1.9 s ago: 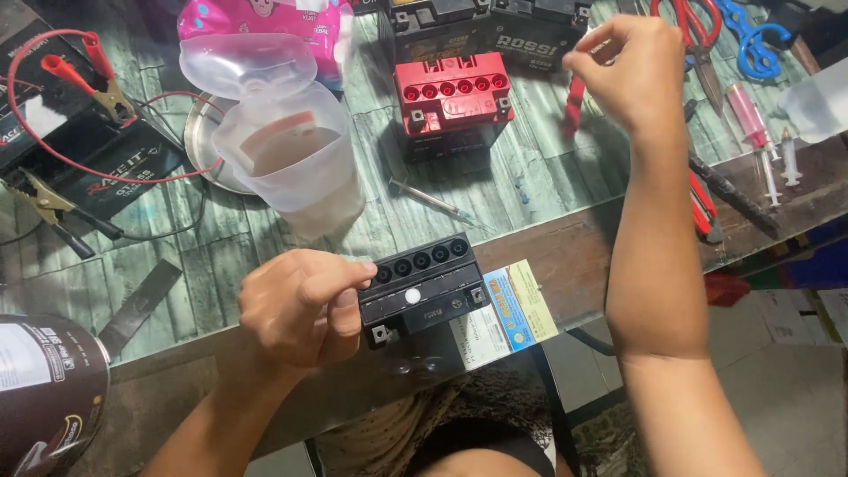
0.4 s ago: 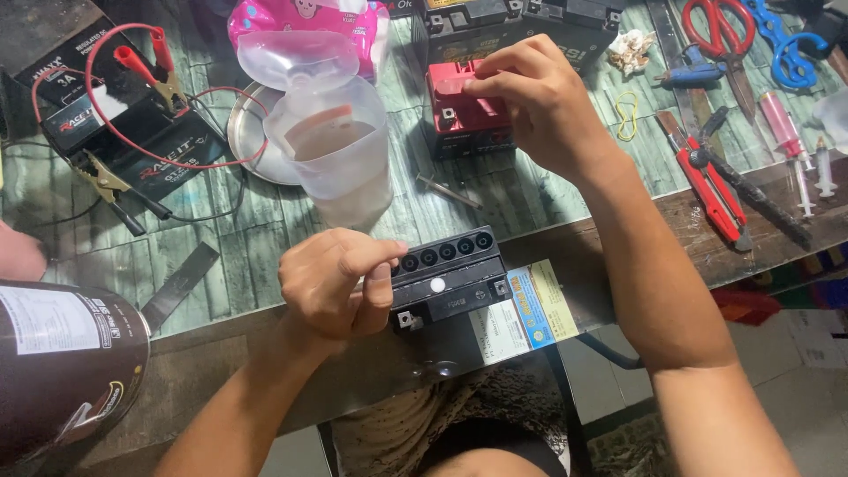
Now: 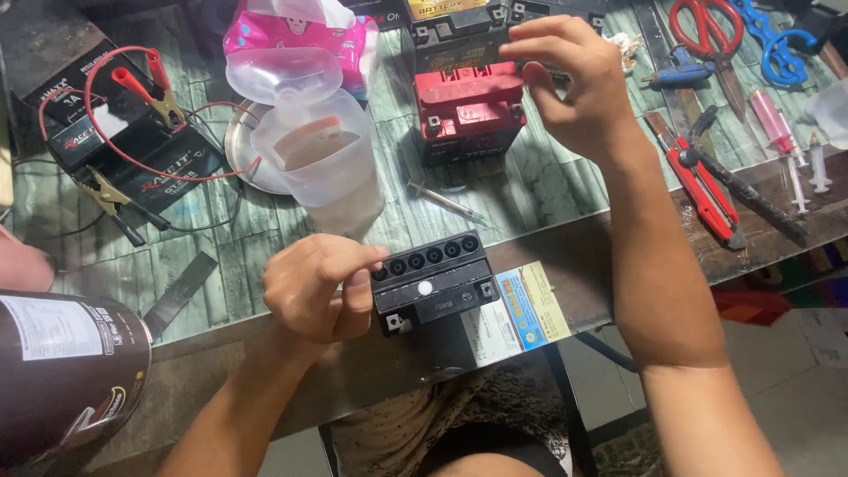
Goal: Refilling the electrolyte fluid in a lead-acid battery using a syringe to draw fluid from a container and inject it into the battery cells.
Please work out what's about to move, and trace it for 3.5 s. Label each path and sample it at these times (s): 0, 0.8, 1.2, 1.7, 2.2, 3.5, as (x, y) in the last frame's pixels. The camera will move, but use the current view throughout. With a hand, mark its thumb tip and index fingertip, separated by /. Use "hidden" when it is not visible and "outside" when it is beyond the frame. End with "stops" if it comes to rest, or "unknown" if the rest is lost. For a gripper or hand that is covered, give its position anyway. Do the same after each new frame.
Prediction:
left hand: (353, 268)/(378, 257) (349, 261)/(372, 250) (408, 232)/(433, 206) (454, 153)/(453, 98) (453, 145)/(452, 125) (460, 148)/(453, 115)
right hand: (529, 69)/(504, 52) (519, 82)/(511, 87) (518, 104)/(516, 94) (516, 104)/(512, 97) (501, 93)/(505, 98) (479, 136)/(511, 64)

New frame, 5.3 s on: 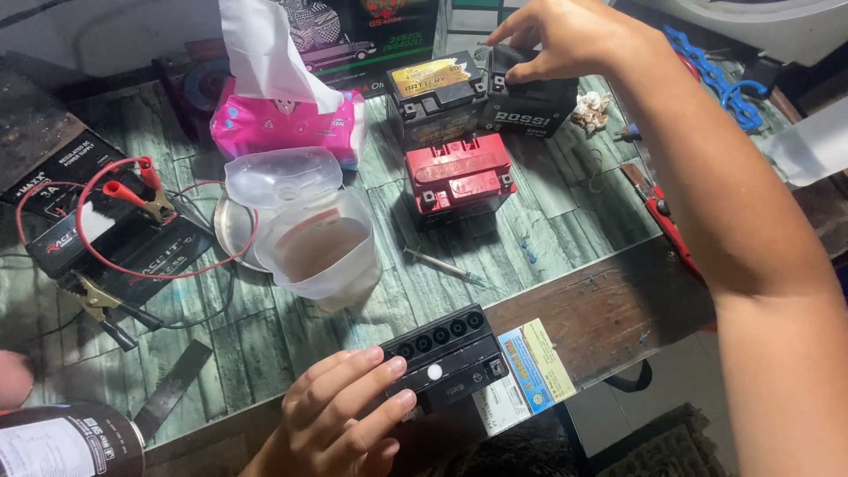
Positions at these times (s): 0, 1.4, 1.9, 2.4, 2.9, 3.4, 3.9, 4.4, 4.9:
plain black battery cover: (527, 62) (494, 158) (409, 365) (414, 362) (412, 361) (410, 348) (419, 353) (491, 251) (473, 262)
left hand: (391, 452)/(409, 400) (323, 398)/(361, 360) (307, 401)/(347, 376) (324, 388)/(358, 369) (344, 379)/(366, 357) (387, 381)/(378, 364) (401, 388)/(385, 376) (323, 394)/(342, 369) (374, 359)/(368, 315)
right hand: (510, 82)/(493, 47) (490, 145)/(506, 158) (427, 384)/(408, 378) (435, 378)/(429, 360) (439, 374)/(441, 359) (438, 362)/(440, 352) (450, 369)/(445, 362) (516, 271)/(509, 251) (525, 272)/(496, 268)

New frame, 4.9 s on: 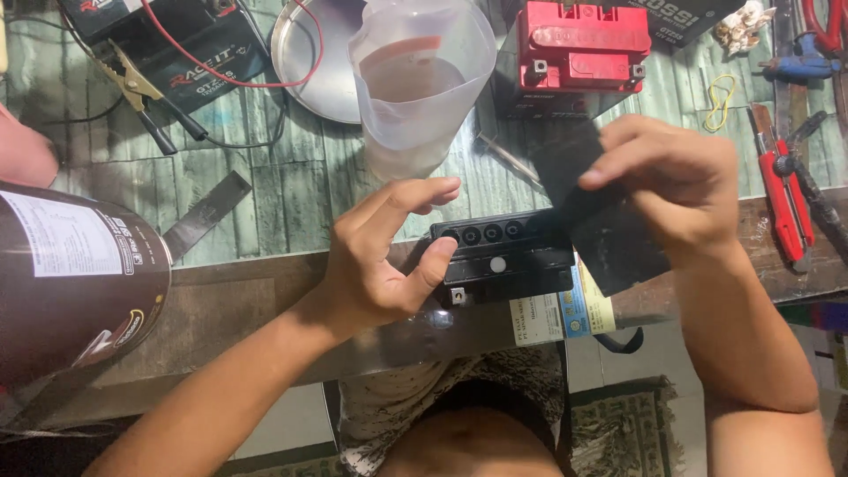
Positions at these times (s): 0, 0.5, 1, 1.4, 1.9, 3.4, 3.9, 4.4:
plain black battery cover: (572, 166) (504, 242) (505, 246) (503, 249) (501, 246) outside outside outside
left hand: (449, 238)/(452, 189) (410, 232)/(425, 205) (437, 238)/(450, 220) (443, 240)/(454, 235) (405, 239)/(426, 213) (389, 230)/(432, 231) (387, 234)/(431, 232) (391, 226)/(430, 228)
right hand: (629, 192)/(599, 178) (510, 257)/(500, 225) (488, 257)/(495, 227) (496, 263)/(508, 228) (516, 259)/(517, 195) outside outside outside

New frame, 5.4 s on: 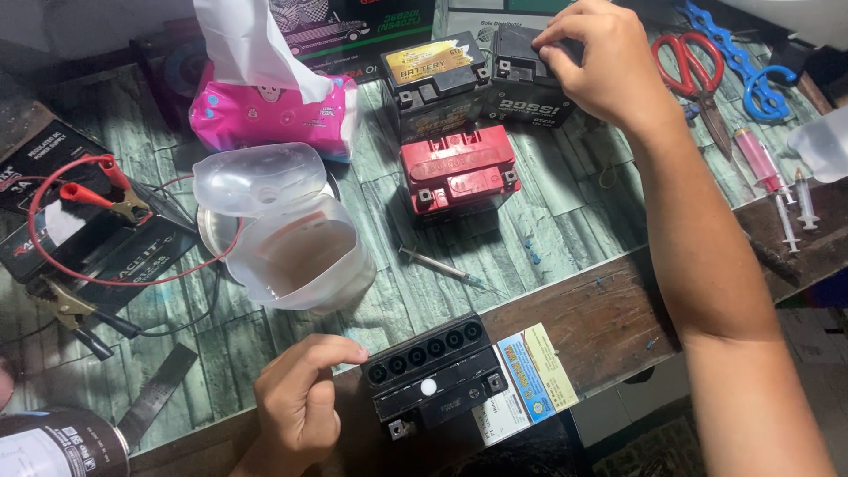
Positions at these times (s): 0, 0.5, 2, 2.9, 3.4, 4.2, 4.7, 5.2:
black battery cover with gold label: (431, 58) (420, 61) (401, 104) (519, 1) (513, 244) (486, 276) (490, 272) (494, 268)
thin clear syringe: (441, 268) (441, 268) (441, 268) (441, 268) (441, 268) (441, 268) (415, 277) (488, 210)
right hand: (548, 47)/(538, 48) (422, 88)/(395, 68) (418, 88)/(399, 82) outside (495, 248)/(493, 207) (467, 251)/(468, 249) (430, 290)/(426, 280) (484, 235)/(463, 221)

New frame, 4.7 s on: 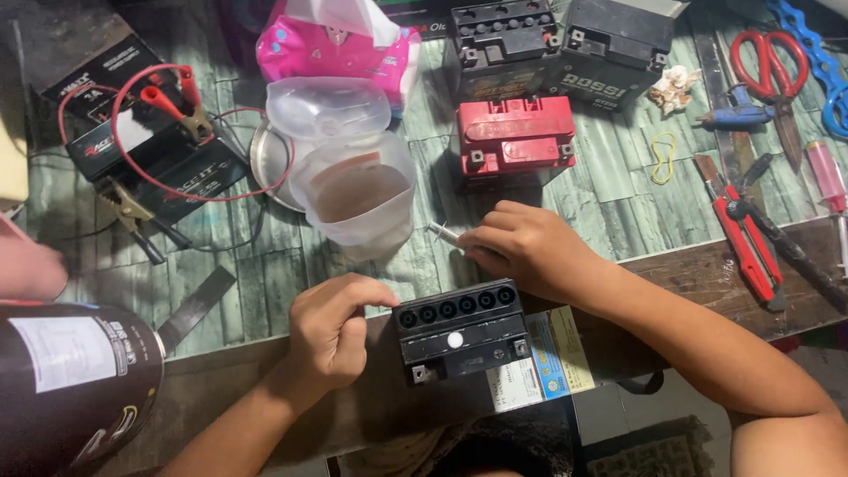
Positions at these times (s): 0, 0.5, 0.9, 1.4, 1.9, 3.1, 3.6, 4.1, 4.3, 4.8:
thin clear syringe: (453, 238) (546, 175) (599, 237) (555, 258) (523, 291) (531, 285) (547, 267) (583, 211) (566, 218) (536, 267)
left hand: (355, 303)/(397, 303) (357, 306)/(396, 305) (357, 313)/(392, 306) (357, 308)/(391, 303) (366, 308)/(396, 295) (585, 292)/(581, 282) (620, 322)/(598, 270) (404, 359)/(401, 314) (394, 340)/(398, 312) (418, 331)/(416, 302)
right hand: (467, 253)/(465, 242) (541, 196)/(522, 179) (587, 245)/(621, 211) (531, 260)/(541, 254) (500, 293)/(509, 294) (502, 289)/(532, 279) (518, 304)/(531, 286) (551, 253)/(556, 234) (540, 259)/(545, 234) (514, 296)/(523, 286)

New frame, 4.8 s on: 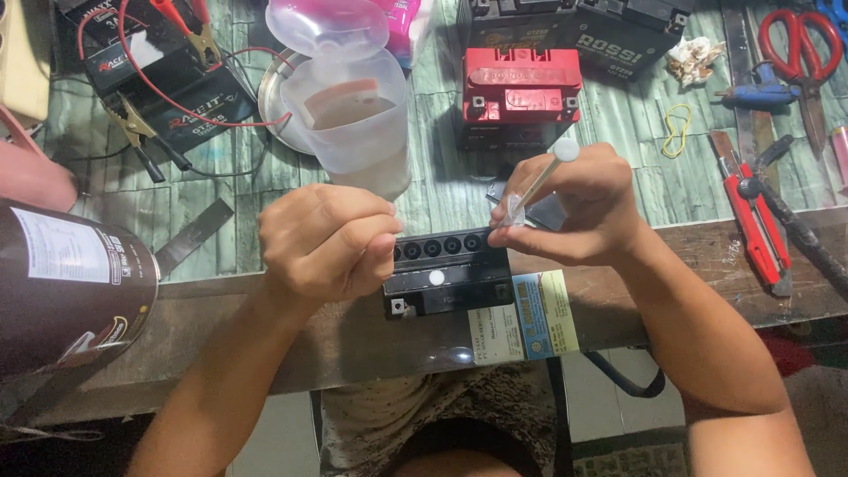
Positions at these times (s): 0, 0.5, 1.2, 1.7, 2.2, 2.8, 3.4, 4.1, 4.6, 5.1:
thin clear syringe: (519, 205) (517, 194) (525, 211) (523, 213) (520, 218) (534, 207) outside (357, 53) (352, 82) (347, 81)
left hand: (389, 245)/(394, 227) (478, 246)/(543, 134) (489, 159)/(570, 146) (488, 188)/(550, 177) (493, 192)/(534, 198) (343, 220)/(370, 207) (193, 74)/(237, 31) (357, 39)/outside (346, 33)/(339, 23) outside/(326, 4)
right hand: (496, 235)/(504, 223) (490, 240)/(510, 226) (504, 220)/(503, 217) (505, 223)/(506, 219) (508, 223)/(507, 216) (520, 222)/(519, 209) outside (347, 77)/(365, 59) (337, 76)/(364, 71) (341, 88)/(359, 82)

